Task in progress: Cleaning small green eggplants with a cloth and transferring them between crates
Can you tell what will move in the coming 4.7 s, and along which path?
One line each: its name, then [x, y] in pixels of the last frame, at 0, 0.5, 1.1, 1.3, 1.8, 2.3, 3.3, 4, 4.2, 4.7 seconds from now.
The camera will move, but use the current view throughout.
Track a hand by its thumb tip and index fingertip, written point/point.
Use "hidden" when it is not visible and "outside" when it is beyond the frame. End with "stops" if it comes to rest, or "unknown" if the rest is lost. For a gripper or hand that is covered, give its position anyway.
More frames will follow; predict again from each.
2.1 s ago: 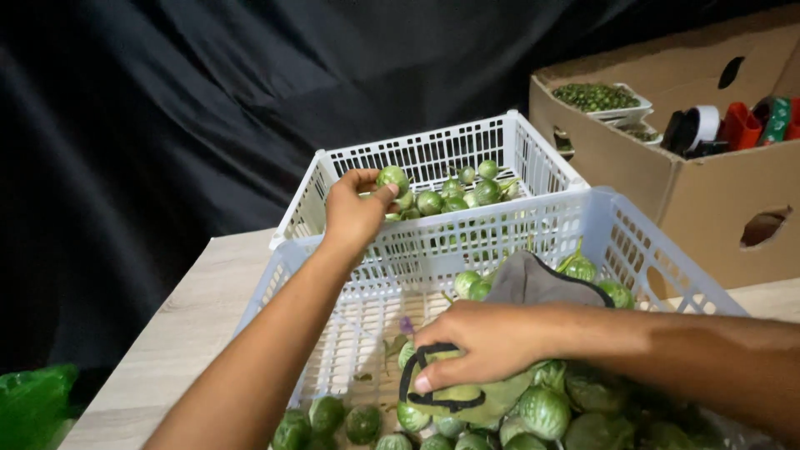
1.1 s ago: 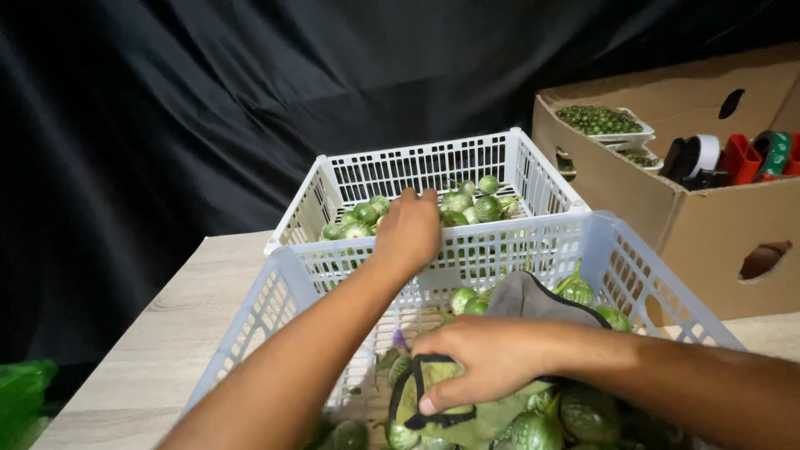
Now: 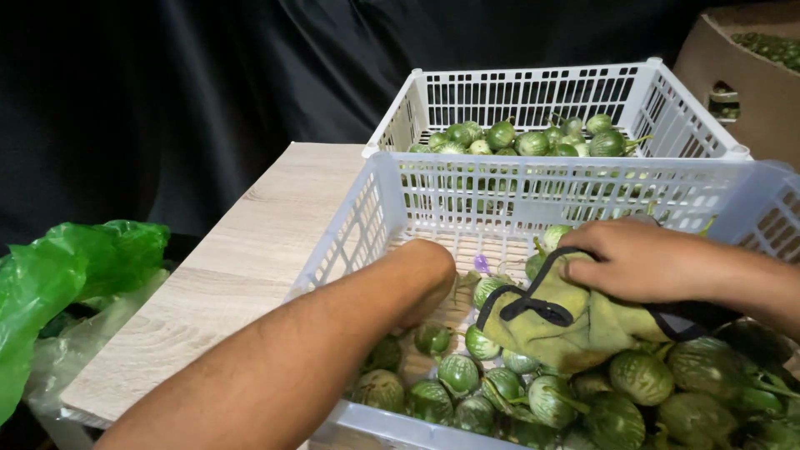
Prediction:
green and grey cloth: [575, 312] [586, 277] [574, 277] [568, 283] [582, 290] stops
small green eggplant with long stem: hidden [487, 226] [541, 189] [548, 197] [572, 208] [562, 208] [581, 201] [561, 205] [577, 215] [563, 195]
left hand: [403, 325]/[396, 305] [487, 248]/[472, 228] [552, 214]/[530, 185] [563, 220]/[540, 189] [582, 233]/[571, 187] [570, 235]/[555, 193] [577, 217]/[578, 169] [578, 227]/[555, 193] [580, 239]/[580, 193] [569, 207]/[546, 192]
right hand: [562, 268]/[563, 274] [596, 173]/[587, 199] [590, 174]/[564, 166] [581, 181]/[550, 179] [590, 182]/[576, 197] [589, 176]/[563, 191] [584, 172]/[563, 186] [582, 166]/[570, 187] [583, 174]/[571, 192] [588, 167]/[572, 186]

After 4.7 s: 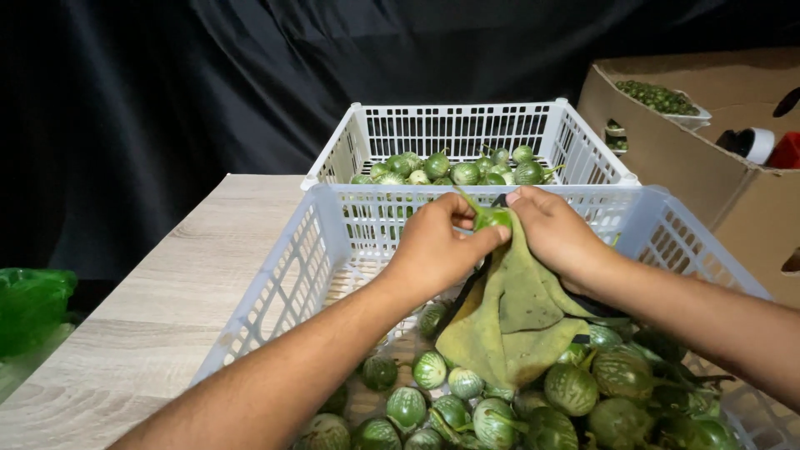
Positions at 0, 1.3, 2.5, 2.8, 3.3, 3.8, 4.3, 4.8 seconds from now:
small green eggplant with long stem: [494, 222] [501, 240] [511, 230] [513, 222] [506, 211] [514, 225] [529, 220] [485, 200]
left hand: [500, 234]/[479, 219] [513, 262]/[500, 224] [513, 248]/[519, 204] [521, 245]/[515, 201] [517, 234]/[497, 193] [522, 248]/[503, 211] [529, 233]/[516, 196] [499, 213]/[477, 193]
right hand: [514, 195]/[503, 213] [511, 204]/[499, 221] [515, 175]/[499, 207] [527, 168]/[507, 203] [531, 178]/[519, 207] [526, 172]/[499, 207] [539, 168]/[519, 213] [539, 163]/[523, 198]

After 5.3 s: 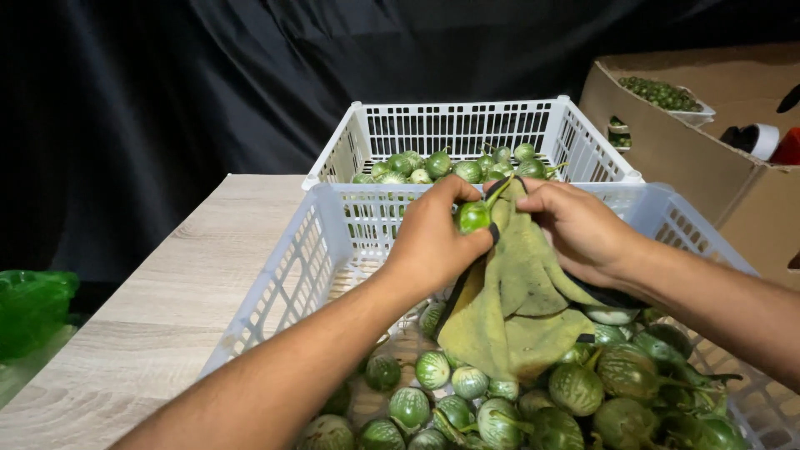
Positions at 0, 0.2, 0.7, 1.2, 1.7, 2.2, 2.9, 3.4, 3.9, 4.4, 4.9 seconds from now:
green and grey cloth: [515, 294] [514, 289] [515, 297] [515, 286] [517, 288] [519, 293] [519, 306] [519, 305] [518, 304] [508, 309] [514, 332]
small green eggplant with long stem: [472, 217] [465, 214] [483, 215] [478, 214] [482, 227] [488, 215] [519, 210] [513, 207] [499, 205] [467, 231] [408, 174]
left hand: [482, 232]/[478, 199] [470, 227]/[472, 195] [478, 242]/[491, 196] [479, 235]/[479, 200] [490, 243]/[479, 211] [502, 234]/[489, 197] [530, 232]/[516, 186] [520, 227]/[507, 184] [506, 226]/[493, 187] [464, 250]/[466, 222] [413, 189]/[403, 169]
right hand: [521, 200]/[496, 187] [526, 223]/[483, 197] [510, 210]/[502, 193] [516, 194]/[509, 182] [505, 199]/[500, 187] [517, 186]/[504, 185] [518, 189]/[505, 206] [514, 193]/[509, 212] [507, 189]/[502, 213] [493, 212]/[481, 233] [466, 338]/[470, 312]

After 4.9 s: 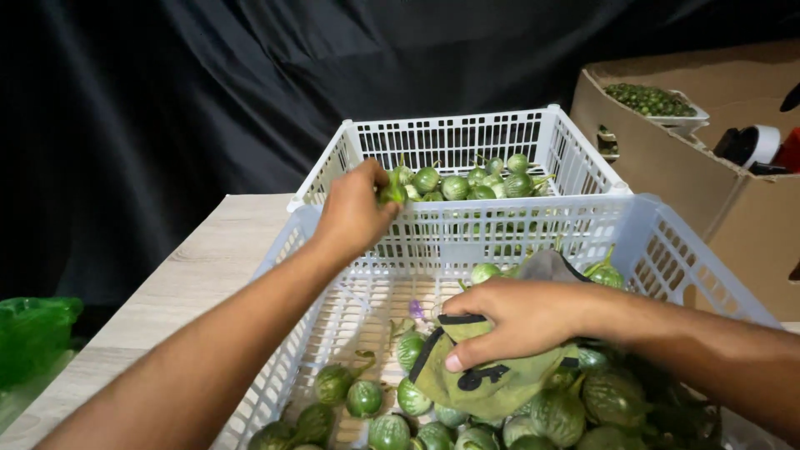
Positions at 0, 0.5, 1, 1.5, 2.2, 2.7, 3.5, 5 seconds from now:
green and grey cloth: [500, 356] [494, 354] [495, 358] [497, 357] [494, 302] [498, 300] [496, 301] [492, 319]
small green eggplant with long stem: [391, 194] [403, 181] [400, 191] stops
round striped green eggplant: [412, 351] [412, 351] [412, 351] [417, 308] [424, 244] [431, 240] [449, 228] [460, 243]
left hand: [399, 208]/[388, 189] [401, 180]/[397, 168] [417, 250]/[416, 246] [421, 355]/[424, 328] [437, 273]/[425, 227] [459, 271]/[432, 222] [468, 250]/[441, 209] [460, 257]/[460, 215]
right hand: [448, 365]/[457, 334] [454, 360]/[474, 337] [471, 363]/[444, 304] [474, 321]/[462, 322] [475, 207]/[491, 228] [481, 203]/[470, 213] [491, 201]/[472, 190] [477, 204]/[460, 217]

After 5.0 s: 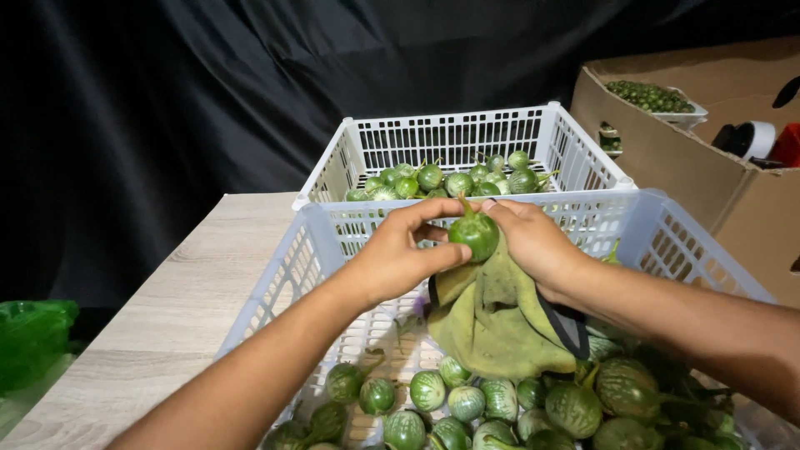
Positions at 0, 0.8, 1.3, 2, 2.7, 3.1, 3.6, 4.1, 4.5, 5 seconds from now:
round striped green eggplant: [474, 236] [468, 242] [477, 239] [466, 246] [479, 236] [481, 242] [455, 232] [487, 247] [474, 243] [478, 250]
left hand: [473, 251]/[471, 209] [480, 266]/[461, 226] [475, 262]/[463, 222] [480, 266]/[457, 228] [467, 241]/[473, 218] [480, 269]/[478, 215] [465, 257]/[454, 212] [480, 268]/[489, 215] [487, 267]/[473, 214] [484, 280]/[478, 218]
right hand: [486, 199]/[469, 211] [482, 203]/[461, 219] [486, 197]/[466, 215] [481, 213]/[469, 232] [486, 198]/[471, 219] [484, 207]/[472, 224] [478, 200]/[464, 211] [486, 204]/[467, 212] [487, 199]/[472, 215] [482, 206]/[469, 225]

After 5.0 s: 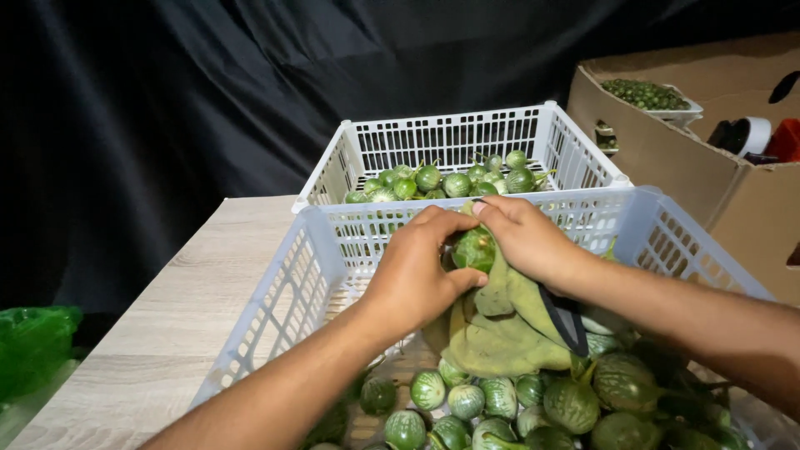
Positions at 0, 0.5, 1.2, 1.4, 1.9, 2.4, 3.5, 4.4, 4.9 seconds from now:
green and grey cloth: [510, 315] [514, 313] [498, 315] [503, 320] [500, 317] [502, 318] [502, 319] [502, 314] [491, 310]
round striped green eggplant: [472, 250] [486, 218] [451, 211] [477, 229] [456, 213] [476, 225] [474, 226] [462, 222] [442, 214]
left hand: [479, 280]/[473, 219] [500, 252]/[482, 186] [465, 235]/[436, 194] [488, 257]/[463, 207] [472, 233]/[436, 198] [489, 251]/[468, 197] [490, 245]/[459, 211] [478, 239]/[442, 205] [460, 227]/[425, 203]
right hand: [477, 207]/[465, 226] [493, 163]/[466, 207] [477, 174]/[476, 205] [483, 168]/[477, 204] [487, 172]/[470, 206] [487, 170]/[472, 207] [495, 175]/[470, 220] [490, 169]/[477, 207] [477, 178]/[458, 226]

